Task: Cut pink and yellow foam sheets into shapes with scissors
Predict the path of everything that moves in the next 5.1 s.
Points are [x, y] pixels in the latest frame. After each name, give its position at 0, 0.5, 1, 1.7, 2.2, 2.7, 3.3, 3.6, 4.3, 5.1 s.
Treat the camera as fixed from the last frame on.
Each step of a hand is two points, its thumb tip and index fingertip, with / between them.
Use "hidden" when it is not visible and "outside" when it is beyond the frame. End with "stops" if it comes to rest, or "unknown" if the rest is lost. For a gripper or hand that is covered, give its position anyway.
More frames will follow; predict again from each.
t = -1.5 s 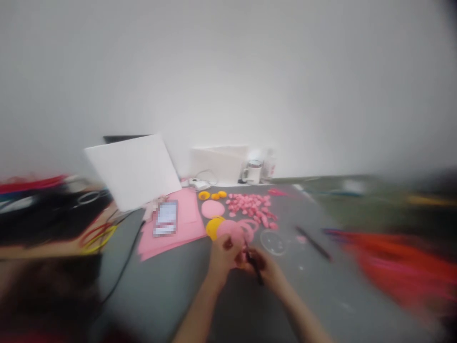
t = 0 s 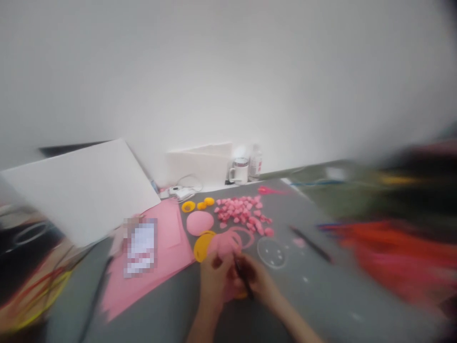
pink foam spiral: [230, 246] [232, 246] [230, 245] [232, 245] [233, 245] [233, 244] [236, 242] stops
left hand: [232, 254]/[229, 265] [231, 253]/[225, 264] [226, 249]/[220, 259] [229, 249]/[226, 264] [231, 250]/[224, 263] [226, 244]/[225, 258] [229, 247]/[227, 260] [229, 246]/[226, 259] [234, 248]/[230, 262] [232, 244]/[229, 256]

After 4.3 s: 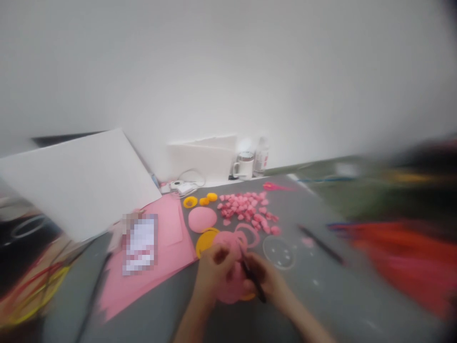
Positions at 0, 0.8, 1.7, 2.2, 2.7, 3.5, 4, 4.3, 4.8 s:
black-handled scissors: [249, 272] [248, 270] [248, 273] [254, 265] [255, 269] [248, 267] [250, 267] [251, 267] [261, 274]
pink foam spiral: [242, 240] [242, 239] [243, 238] [244, 238] [248, 237] [248, 237] [248, 237] [248, 237] [284, 220]
left hand: [239, 249]/[235, 263] [237, 245]/[234, 257] [235, 248]/[232, 260] [225, 252]/[225, 249] [219, 258]/[224, 250] [213, 252]/[217, 252] unknown
right hand: [248, 290]/[238, 266] [246, 288]/[238, 266] [244, 291]/[239, 270] [243, 271]/[245, 258] [244, 275]/[244, 261] [258, 276]/[242, 254] unknown

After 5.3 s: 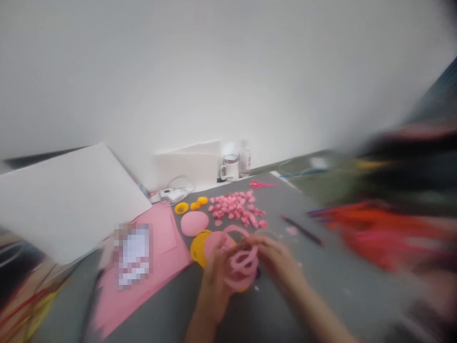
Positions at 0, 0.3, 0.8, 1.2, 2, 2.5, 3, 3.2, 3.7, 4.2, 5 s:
black-handled scissors: [253, 264] [253, 264] [253, 264] [253, 264] [253, 264] [253, 264] [253, 264] [253, 264] [253, 264] [253, 264] [242, 254]
pink foam spiral: [240, 259] [235, 264] [233, 269] [234, 272] [233, 267] [231, 270] [226, 267] [225, 265] [227, 271] stops
left hand: [221, 248]/[227, 236] [229, 257]/[225, 241] unknown
right hand: [257, 244]/[249, 244] [248, 255]/[243, 246] [244, 261]/[242, 255] [236, 263]/[236, 254] [242, 249]/[240, 247] [243, 252]/[241, 250] [240, 254]/[238, 250] [237, 259]/[233, 255] [236, 257]/[230, 253] [244, 254]/[239, 249] [253, 261]/[245, 253]

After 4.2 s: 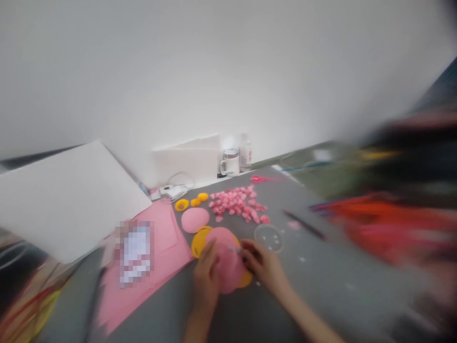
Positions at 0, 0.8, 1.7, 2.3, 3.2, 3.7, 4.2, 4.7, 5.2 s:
black-handled scissors: [246, 254] [243, 252] [265, 254] [259, 240] [231, 230] [231, 229] [233, 224] [235, 247] [241, 246]
pink foam circle: [195, 219] [195, 219] [195, 219] [195, 219] [195, 219] [194, 217] [189, 219] [178, 239] [182, 238]
left hand: [216, 257]/[220, 244] [219, 258]/[222, 243] [216, 256]/[220, 241] [219, 260]/[219, 239] [198, 228]/[196, 222] [192, 227]/[194, 225] [178, 227]/[179, 227] [180, 249]/[180, 254] [184, 245]/[181, 254]
right hand: [245, 251]/[240, 245] [254, 257]/[246, 249] [256, 262]/[256, 247] [250, 243]/[252, 234] [226, 234]/[225, 230] [226, 235]/[224, 229] [229, 230]/[228, 224] [228, 255]/[232, 247] [230, 252]/[233, 237]

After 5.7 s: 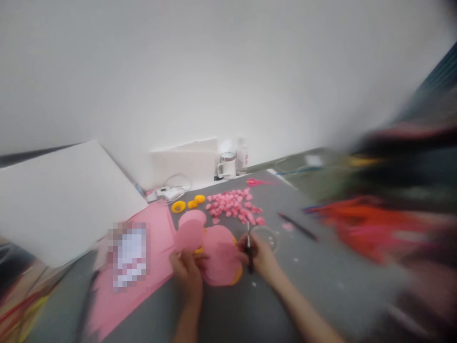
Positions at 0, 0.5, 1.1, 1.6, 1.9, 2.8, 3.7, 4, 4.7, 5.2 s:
black-handled scissors: [250, 250] [247, 244] [252, 255] [248, 248] [251, 248] [253, 250] [264, 244] [265, 242] [237, 234] [212, 226]
pink foam spiral: [222, 260] [223, 260] [232, 271] [223, 263] [226, 259] [237, 259] [245, 247] [246, 243] [225, 267] [225, 267]
pink foam circle: [189, 237] [199, 242] [226, 270] [215, 263] [216, 255] [216, 252] [218, 249] [214, 246] [185, 240] [179, 242]
left hand: [187, 247]/[185, 253] [190, 247]/[184, 244] [226, 276]/[223, 253] [213, 266]/[207, 257] [233, 282]/[230, 270] [244, 295]/[232, 267] [220, 259]/[212, 245] [217, 259]/[213, 247] [182, 253]/[177, 252] [185, 251]/[163, 248]
right hand: [235, 255]/[242, 245] [232, 250]/[237, 241] [236, 269]/[238, 251] [233, 249]/[238, 241] [236, 249]/[240, 239] [238, 247]/[241, 240] [245, 245]/[251, 240] [250, 239]/[252, 237] [231, 235]/[230, 224] [217, 231]/[209, 225]

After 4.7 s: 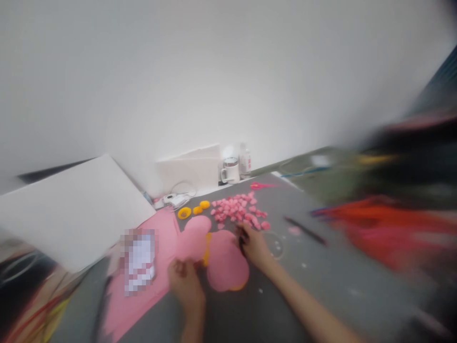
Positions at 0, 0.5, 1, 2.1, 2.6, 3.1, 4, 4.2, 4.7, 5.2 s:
black-handled scissors: [242, 238] [217, 231] [218, 232] [241, 239] [226, 240] [224, 247] [220, 253] [219, 254] stops
pink foam circle: [191, 245] [186, 247] [190, 244] [203, 251] [208, 248] [195, 249] [188, 243] [189, 242] [194, 245] [193, 243]
left hand: [188, 258]/[184, 257] [191, 256]/[170, 253] [195, 255]/[186, 246] [200, 255]/[185, 250] [207, 255]/[208, 262] [194, 256]/[203, 271] [192, 248]/[207, 261] [195, 248]/[208, 261] [203, 247]/[213, 261] [203, 245]/[213, 261]
right hand: [236, 240]/[235, 229] [222, 236]/[215, 230] [223, 238]/[215, 231] [230, 245]/[232, 233] [216, 244]/[218, 233] [214, 255]/[217, 242] [215, 261]/[212, 249] [213, 261]/[212, 255] [212, 267]/[212, 257] [211, 264]/[213, 259]

